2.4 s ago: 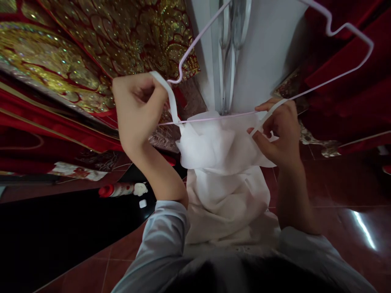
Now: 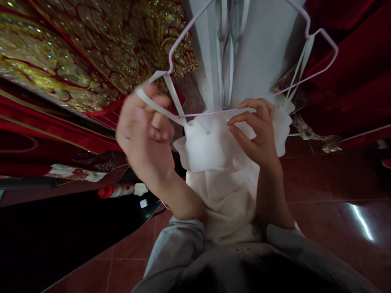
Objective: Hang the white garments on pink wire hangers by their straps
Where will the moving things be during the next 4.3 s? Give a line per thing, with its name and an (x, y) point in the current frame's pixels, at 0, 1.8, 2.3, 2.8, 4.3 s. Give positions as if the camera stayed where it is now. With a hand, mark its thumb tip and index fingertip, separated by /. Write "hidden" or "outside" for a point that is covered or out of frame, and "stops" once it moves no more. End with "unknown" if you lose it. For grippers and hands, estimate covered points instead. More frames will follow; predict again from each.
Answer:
pink wire hanger: (232, 110) (220, 106) (232, 107) (233, 109) (235, 105)
left hand: (110, 91)/(154, 92) (163, 103)/(174, 111) (166, 110)/(159, 100) (148, 87)/(139, 80) (153, 106)/(169, 114)

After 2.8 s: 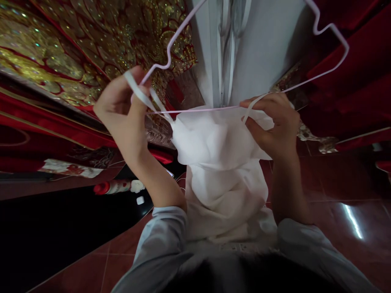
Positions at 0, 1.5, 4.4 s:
pink wire hanger: (232, 107) (234, 103) (241, 104)
left hand: (145, 81)/(135, 73) (149, 101)/(166, 111) (173, 105)/(187, 116)
right hand: (244, 118)/(240, 110) (337, 33)/(345, 3) unknown

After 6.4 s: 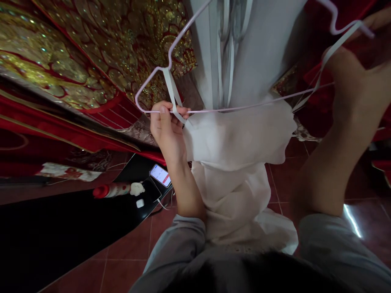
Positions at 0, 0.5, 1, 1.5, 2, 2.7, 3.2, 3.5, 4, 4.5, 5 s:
pink wire hanger: (244, 107) (248, 107) (233, 108) (235, 108) (236, 104) (249, 104) (250, 104) (240, 107) (236, 107) (233, 108) (232, 105)
left hand: (161, 100)/(170, 109) (165, 102)/(173, 110) (178, 115)/(187, 125) (125, 116)/(135, 100) (168, 103)/(181, 114) (163, 101)/(176, 116) (167, 99)/(179, 116) (169, 108)/(177, 114) (152, 92)/(133, 80) (152, 88)/(138, 71) (159, 103)/(162, 110)
right hand: (320, 63)/(334, 42) (317, 73)/(348, 15) (239, 126)/(237, 108) (246, 122)/(240, 108) (297, 93)/(310, 64) (373, 50)/outside (331, 71)/(333, 54) (262, 100)/(259, 105) (265, 101)/(260, 108) (258, 108)/(254, 108) (349, 75)/(356, 66)

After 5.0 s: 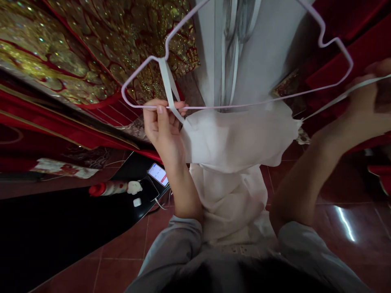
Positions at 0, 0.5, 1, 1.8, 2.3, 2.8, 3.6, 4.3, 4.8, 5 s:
pink wire hanger: (235, 106) (241, 107) (228, 112) (227, 110) (235, 106) (241, 107) (241, 110) (241, 107) (244, 109) (244, 109)
left hand: (161, 101)/(164, 109) (166, 106)/(171, 112) (167, 112)/(184, 119) (157, 103)/(177, 111) (164, 102)/(180, 115) (164, 102)/(179, 114) (178, 90)/(159, 72) (170, 106)/(175, 112) stops

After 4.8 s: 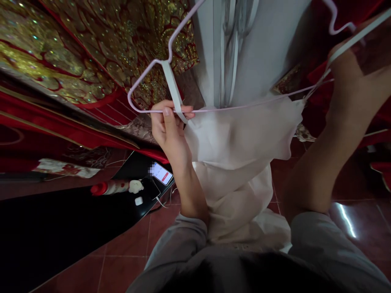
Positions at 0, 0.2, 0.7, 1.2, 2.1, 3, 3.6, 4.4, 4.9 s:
pink wire hanger: (244, 106) (244, 106) (233, 116) (230, 110) (234, 106) (244, 106) (237, 110) (236, 110) (249, 105)
white strappy garment: (235, 171) (237, 171) (229, 173) (222, 172) (231, 170) (232, 169) (228, 171) (227, 170) (234, 169)
left hand: (165, 102)/(173, 108) (167, 103)/(175, 108) (165, 104)/(174, 106) (109, 97)/(144, 96) (179, 103)/(187, 116) (177, 107)/(188, 115) (139, 116)/(131, 110) (152, 98)/(159, 101) (163, 100)/(177, 106)
right hand: (334, 52)/(355, 29) (325, 48)/(327, 21) (238, 130)/(235, 114) (235, 127)/(234, 111) (289, 113)/(315, 85) (345, 91)/(368, 67) (255, 112)/(248, 109) (254, 114)/(243, 111) unknown

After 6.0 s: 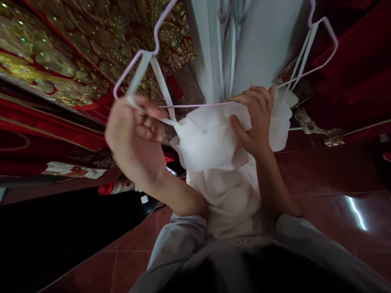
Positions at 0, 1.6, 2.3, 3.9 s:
pink wire hanger: (226, 103) (239, 97) (241, 101) (245, 99)
white strappy garment: (221, 169) (229, 167) (229, 167) (233, 168)
left hand: (95, 94)/(144, 102) (172, 100)/(185, 111) (148, 95)/(128, 80) (161, 101)/(170, 108)
right hand: (232, 118)/(230, 102) (317, 84)/(327, 68) (255, 104)/(253, 106) (272, 87)/(281, 59)

